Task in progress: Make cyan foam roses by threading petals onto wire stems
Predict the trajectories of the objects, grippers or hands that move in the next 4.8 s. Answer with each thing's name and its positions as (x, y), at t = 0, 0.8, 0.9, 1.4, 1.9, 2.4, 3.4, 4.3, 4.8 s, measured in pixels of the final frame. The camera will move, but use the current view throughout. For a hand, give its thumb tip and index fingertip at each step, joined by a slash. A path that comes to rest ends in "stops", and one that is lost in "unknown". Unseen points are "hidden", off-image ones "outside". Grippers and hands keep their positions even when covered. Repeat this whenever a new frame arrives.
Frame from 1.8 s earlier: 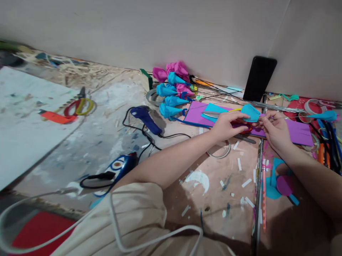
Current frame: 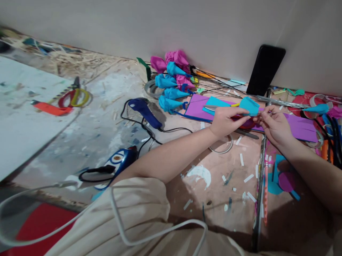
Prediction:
cyan foam petal: (250, 107) (253, 107) (252, 110) stops
cyan foam rose on wire stem: (320, 109) (332, 115) (335, 115) (340, 115) (340, 115) (341, 114) (341, 117) outside (341, 120)
left hand: (250, 117)/(249, 114) (254, 118)/(249, 99) (256, 119)/(248, 98) (254, 118)/(247, 100) (253, 120)/(248, 105) (253, 120)/(249, 107) (257, 119)/(247, 105) stops
right hand: (262, 113)/(265, 114) (257, 121)/(266, 112) (254, 121)/(266, 111) (253, 120)/(268, 112) stops

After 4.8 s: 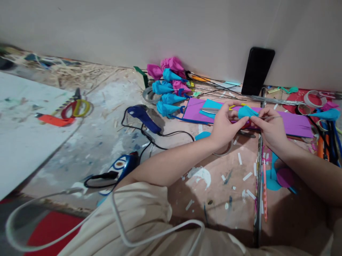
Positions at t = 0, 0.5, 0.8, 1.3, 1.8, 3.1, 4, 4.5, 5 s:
cyan foam petal: (247, 112) (247, 110) (246, 111) (244, 107) (244, 109) (247, 117) (250, 123) (249, 125) (249, 128)
cyan foam rose on wire stem: (329, 114) (328, 116) (331, 112) (335, 95) (294, 57) (320, 60) (331, 81) (330, 78) (331, 77)
left hand: (251, 118)/(242, 106) (249, 115)/(240, 105) (245, 111)/(238, 104) (241, 109)/(234, 100) (240, 111)/(238, 105) (248, 117)/(244, 111) (252, 123)/(247, 116) (250, 116)/(245, 115) (251, 121)/(242, 114)
right hand: (250, 118)/(260, 118) (250, 117)/(258, 117) (265, 103)/(262, 115) (289, 91)/(279, 112) (261, 103)/(266, 107) (262, 110)/(268, 104) (249, 114)/(257, 114) (247, 116)/(256, 114) (248, 117)/(257, 116)

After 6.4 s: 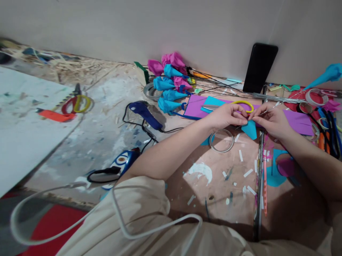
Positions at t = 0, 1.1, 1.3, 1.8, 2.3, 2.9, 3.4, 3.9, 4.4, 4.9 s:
cyan foam rose on wire stem: (330, 74) (328, 77) (328, 77) (327, 81) (326, 94) (324, 90) (325, 81) (322, 99) (322, 106) (322, 110)
left hand: (249, 126)/(244, 117) (244, 124)/(246, 116) (244, 124)/(246, 116) (243, 123)/(246, 117) (243, 122)/(245, 116) (242, 123)/(244, 117) (243, 123)/(245, 119) (238, 121)/(246, 118) (239, 123)/(244, 121) (242, 126)/(246, 121)
right hand: (251, 118)/(254, 118) (247, 119)/(254, 117) (247, 119)/(253, 117) (246, 119)/(252, 118) (242, 127)/(250, 116) (244, 119)/(250, 119) (245, 119)/(250, 118) (243, 121)/(249, 119) (243, 124)/(250, 121) (241, 127)/(247, 123)

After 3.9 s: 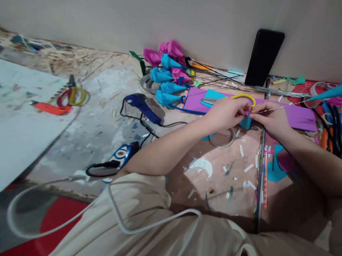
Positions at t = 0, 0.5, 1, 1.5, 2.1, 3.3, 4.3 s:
cyan foam rose on wire stem: (331, 92) (330, 100) (330, 105) (330, 104) (330, 108) (327, 110) (327, 115)
left hand: (240, 116)/(248, 113) (241, 118)/(246, 116) (244, 121)/(248, 116) (244, 117)/(245, 114) (245, 117)/(244, 115) stops
right hand: (245, 116)/(252, 114) (245, 119)/(252, 116) (242, 122)/(249, 118) (248, 116)/(255, 115) (248, 116)/(256, 115) (247, 119)/(256, 116) (250, 117)/(256, 113)

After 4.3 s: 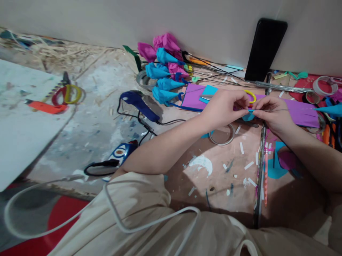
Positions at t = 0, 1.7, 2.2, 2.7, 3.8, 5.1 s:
cyan foam petal: (248, 116) (245, 105) (258, 129) (264, 152) (240, 142) (212, 128)
cyan foam rose on wire stem: (333, 110) hidden (244, 65) (239, 82) (239, 85) (239, 85)
cyan foam petal: hidden hidden hidden hidden (237, 152) (234, 158)
left hand: (247, 112)/(246, 109) (240, 108)/(247, 104) (249, 127)/(259, 133) (260, 146)/(266, 153) (231, 144)/(239, 150) (210, 119)/(209, 116)
right hand: (250, 113)/(257, 110) (296, 72)/(286, 87) (257, 103)/(258, 102) (258, 104)/(258, 103) (252, 143)/(247, 141) (237, 134)/(233, 134)

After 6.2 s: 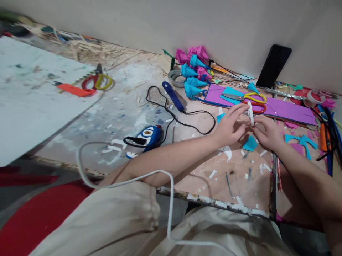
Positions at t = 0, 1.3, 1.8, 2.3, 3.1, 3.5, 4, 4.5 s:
thin white tape roll: (251, 114) (258, 116) (255, 117) (255, 118) (264, 108) (231, 117) stops
small strip of white tape: hidden hidden hidden hidden (257, 138) (255, 133) (252, 126) (251, 126)
left hand: (242, 125)/(251, 108) (238, 120)/(240, 117) (245, 126)/(247, 123) (245, 126)/(245, 128) (251, 146)/(254, 148) (251, 139)/(249, 140) (250, 133)/(247, 131) (248, 136)/(245, 127)
right hand: (252, 127)/(250, 125) (252, 124)/(247, 122) (251, 126)/(248, 128) (250, 127)/(250, 132) (266, 114)/(262, 115) (238, 130)/(234, 127) (253, 134)/(252, 129) (250, 130)/(252, 132)

